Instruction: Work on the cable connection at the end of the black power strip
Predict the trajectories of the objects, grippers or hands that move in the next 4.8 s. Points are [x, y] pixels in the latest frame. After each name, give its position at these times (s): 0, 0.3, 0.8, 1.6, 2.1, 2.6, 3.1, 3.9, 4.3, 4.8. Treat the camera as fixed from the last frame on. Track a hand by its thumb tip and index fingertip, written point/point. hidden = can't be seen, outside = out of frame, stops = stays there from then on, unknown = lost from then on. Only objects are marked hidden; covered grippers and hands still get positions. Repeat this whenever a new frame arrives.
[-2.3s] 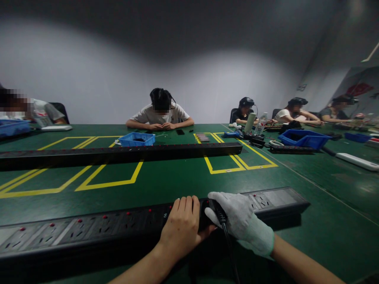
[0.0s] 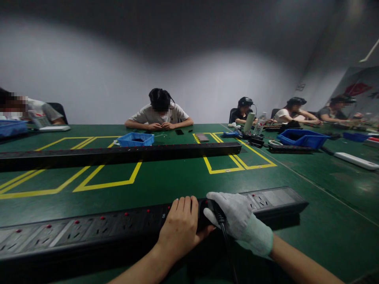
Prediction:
black plug with cable: [214, 207] [214, 207] [214, 207] [214, 208] [214, 207] [214, 208] [216, 207] [218, 210] [217, 210] [217, 215]
right hand: [208, 210]/[208, 198] [209, 211]/[208, 198] [208, 210]/[209, 197] [208, 210]/[208, 197] [208, 210]/[208, 198] [208, 209]/[209, 197] [209, 209]/[209, 197] [210, 210]/[210, 198] [211, 208]/[210, 198] [213, 213]/[207, 206]

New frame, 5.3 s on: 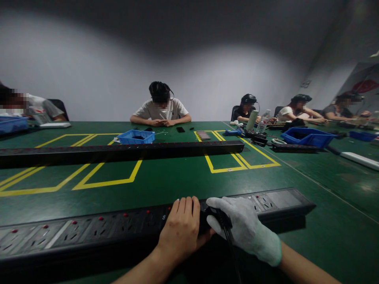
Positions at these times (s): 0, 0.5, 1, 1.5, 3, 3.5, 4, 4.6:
right hand: [211, 217]/[209, 203] [210, 209]/[216, 207] [210, 208]/[211, 206] [211, 218]/[202, 204] [212, 218]/[204, 202] [211, 215]/[207, 206] [207, 207]/[212, 203] [209, 210]/[215, 209]

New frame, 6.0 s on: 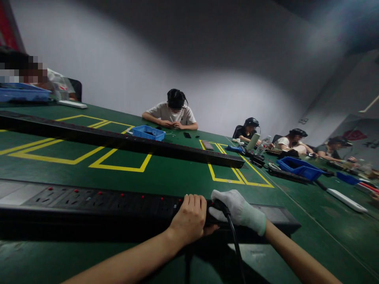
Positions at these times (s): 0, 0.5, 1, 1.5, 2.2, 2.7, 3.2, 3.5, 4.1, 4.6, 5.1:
black plug with cable: [219, 205] [220, 210] [219, 206] [223, 214] [219, 200] [204, 211] [208, 209] [220, 210] stops
long black power strip: [177, 211] [177, 211] [177, 210] [176, 210] [175, 211] [173, 210] [178, 211] [192, 209] stops
left hand: [218, 224]/[202, 199] [219, 225]/[202, 199] [219, 224]/[201, 199] [218, 225]/[201, 199] [204, 224]/[191, 191] [192, 220]/[177, 200] [198, 222]/[180, 204] [209, 220]/[192, 203] [211, 225]/[214, 199] stops
right hand: [211, 209]/[216, 207] [213, 208]/[217, 209] [212, 207]/[216, 206] [218, 212]/[222, 210] [210, 195]/[213, 199] [198, 202]/[200, 200] [204, 205]/[206, 201] [216, 206]/[218, 204] stops

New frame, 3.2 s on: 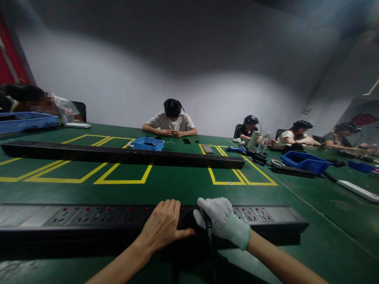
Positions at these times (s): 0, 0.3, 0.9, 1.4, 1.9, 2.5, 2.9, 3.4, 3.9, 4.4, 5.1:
black plug with cable: [204, 215] [216, 214] stops
long black power strip: [176, 219] [190, 216] stops
left hand: [195, 228]/[178, 212] [207, 225]/[191, 209] [209, 230]/[211, 203] stops
right hand: [200, 210]/[202, 207] [212, 210]/[214, 208] [211, 213]/[214, 209] [212, 212]/[213, 207] stops

